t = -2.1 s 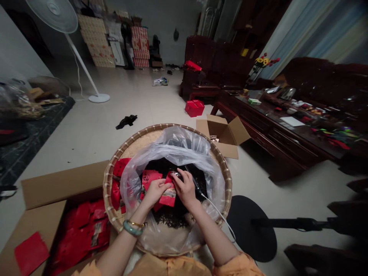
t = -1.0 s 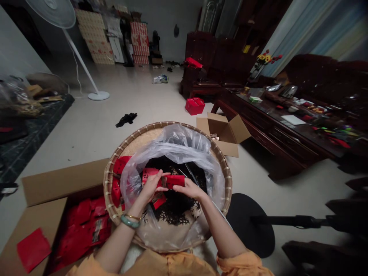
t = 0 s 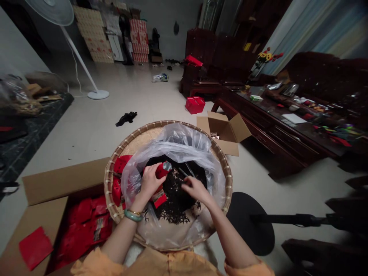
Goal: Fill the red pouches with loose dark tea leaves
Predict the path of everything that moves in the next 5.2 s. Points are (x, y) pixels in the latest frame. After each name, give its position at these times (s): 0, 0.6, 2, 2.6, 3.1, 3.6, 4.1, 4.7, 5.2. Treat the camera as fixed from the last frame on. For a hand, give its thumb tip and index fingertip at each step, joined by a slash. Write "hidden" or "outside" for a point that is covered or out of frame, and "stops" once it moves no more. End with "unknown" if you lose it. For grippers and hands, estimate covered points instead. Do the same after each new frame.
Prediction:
red foil tea pouch: (161, 171) (159, 171) (157, 170) (160, 174) (170, 177) (170, 176) (166, 175) (166, 177) (170, 185)
handful of dark tea leaves: hidden hidden (176, 176) (179, 177) (186, 167) (180, 168) hidden hidden hidden
left hand: (164, 175)/(163, 164) (163, 174)/(159, 163) (161, 173)/(156, 163) (163, 177)/(160, 167) (172, 181)/(170, 169) (173, 181)/(171, 168) (171, 176)/(167, 165) (171, 179)/(166, 164) (171, 172)/(173, 173)
right hand: (183, 186)/(183, 180) (171, 188)/(169, 171) (179, 168)/(176, 170) (181, 170)/(178, 168) (192, 159)/(189, 159) (190, 160)/(179, 158) (193, 160)/(183, 161) (172, 178)/(172, 175) (175, 175)/(177, 170)

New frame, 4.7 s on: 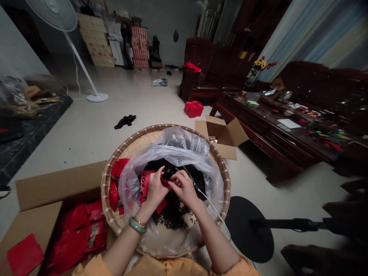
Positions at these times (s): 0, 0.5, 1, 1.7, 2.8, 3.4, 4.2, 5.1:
red foil tea pouch: (165, 181) (169, 189) (168, 194) (165, 187) (165, 185) (165, 185) (171, 191) (171, 185)
left hand: (170, 183)/(165, 167) (170, 176)/(171, 177) (172, 181)/(171, 181) (170, 188)/(174, 180) (174, 189)/(172, 181) (172, 188)/(172, 182) (171, 176)/(173, 181) (173, 191)/(175, 183)
right hand: (171, 182)/(171, 179) (174, 178)/(175, 174) (173, 179)/(174, 181) (176, 186)/(172, 184) (181, 180)/(181, 183) (174, 193)/(171, 185) (174, 177)/(176, 179) (175, 176)/(177, 178)

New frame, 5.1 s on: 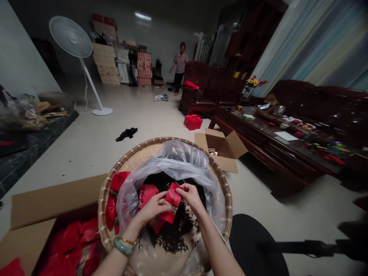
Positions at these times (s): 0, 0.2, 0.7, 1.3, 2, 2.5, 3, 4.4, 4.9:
red foil tea pouch: (171, 200) (168, 206) (167, 204) (169, 210) (166, 210) (166, 209) (166, 209) (164, 207) (161, 204)
black corded heat-sealing iron: hidden hidden (185, 189) (184, 194) (177, 193) (173, 194) (172, 194) (177, 192) (184, 193)
left hand: (173, 206)/(175, 197) (172, 191)/(173, 192) (168, 190)/(167, 193) (172, 194)/(172, 198) (171, 195)/(172, 194) (171, 190)/(171, 192) (170, 190)/(170, 192) (173, 205)/(172, 200) (167, 192)/(165, 192)
right hand: (175, 189)/(177, 192) (174, 189)/(175, 192) (184, 193)/(187, 182) (183, 200)/(181, 190) (178, 199)/(174, 194) (174, 195)/(172, 195) (172, 195)/(171, 193) (174, 195)/(175, 194) (181, 197)/(183, 189)

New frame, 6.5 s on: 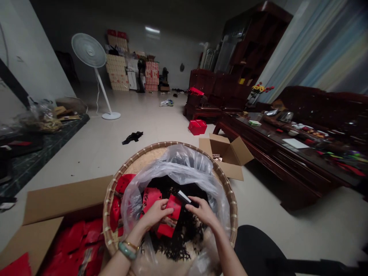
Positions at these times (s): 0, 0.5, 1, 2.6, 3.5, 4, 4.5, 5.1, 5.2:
red foil tea pouch: (171, 214) (170, 220) (170, 222) hidden hidden hidden hidden hidden hidden
red foil tea pouch: hidden hidden hidden (159, 224) (158, 212) (159, 200) (169, 209) (170, 214) (170, 216)
black corded heat-sealing iron: (189, 200) (182, 202) (182, 204) hidden (194, 216) stops
left hand: (176, 210)/(177, 207) (176, 199)/(177, 198) (176, 200)/(175, 199) unknown
right hand: (186, 205)/(186, 197) (180, 207)/(178, 204) (179, 207)/(177, 204) (173, 190)/(168, 185) (164, 213)/(165, 193) (163, 203)/(161, 199) (177, 200)/(170, 188) (178, 206)/(173, 197) (178, 205)/(174, 196)

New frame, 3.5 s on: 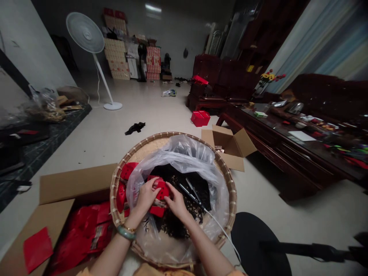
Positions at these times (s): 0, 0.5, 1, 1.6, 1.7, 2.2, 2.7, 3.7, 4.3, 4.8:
red foil tea pouch: (160, 196) (161, 186) (170, 194) (171, 199) (171, 200) (170, 202) (175, 192) (174, 196) (175, 192) (174, 192)
left hand: (158, 188)/(159, 178) (159, 181)/(159, 177) (170, 190)/(168, 195) (172, 189)/(174, 191) (172, 190)/(174, 193) (172, 192)/(174, 194) (170, 191)/(173, 189) (168, 184)/(175, 188) (171, 197)/(179, 183) (167, 203)/(172, 181)
right hand: (166, 198)/(167, 180) (165, 189)/(163, 186) (179, 186)/(172, 175) (179, 192)/(175, 183) (179, 191)/(176, 182) (179, 191)/(177, 189) (179, 192)/(179, 193) (180, 193)/(170, 193) (179, 186)/(172, 190) (179, 184)/(172, 189)

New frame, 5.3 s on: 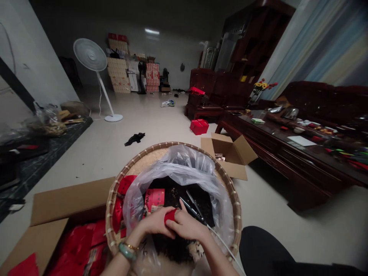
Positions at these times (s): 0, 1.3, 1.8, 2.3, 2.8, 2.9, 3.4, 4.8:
red foil tea pouch: (170, 219) (156, 203) (160, 201) (168, 203) (177, 206) (178, 204) (178, 202) (175, 207)
handful of dark tea leaves: hidden hidden hidden (190, 203) (192, 193) (191, 192) (186, 193) (175, 194)
left hand: (172, 240)/(177, 213) (163, 202)/(161, 199) (166, 205)/(164, 196) (175, 213)/(171, 197) (183, 215)/(178, 198) (183, 214)/(179, 197) (183, 209)/(179, 192) (180, 209)/(178, 203)
right hand: (167, 221)/(173, 230) (164, 214)/(166, 202) (170, 210)/(171, 205) (193, 192)/(188, 192) (200, 184)/(194, 185) (200, 184)/(194, 184) (196, 183)/(186, 184) (179, 199)/(179, 198)

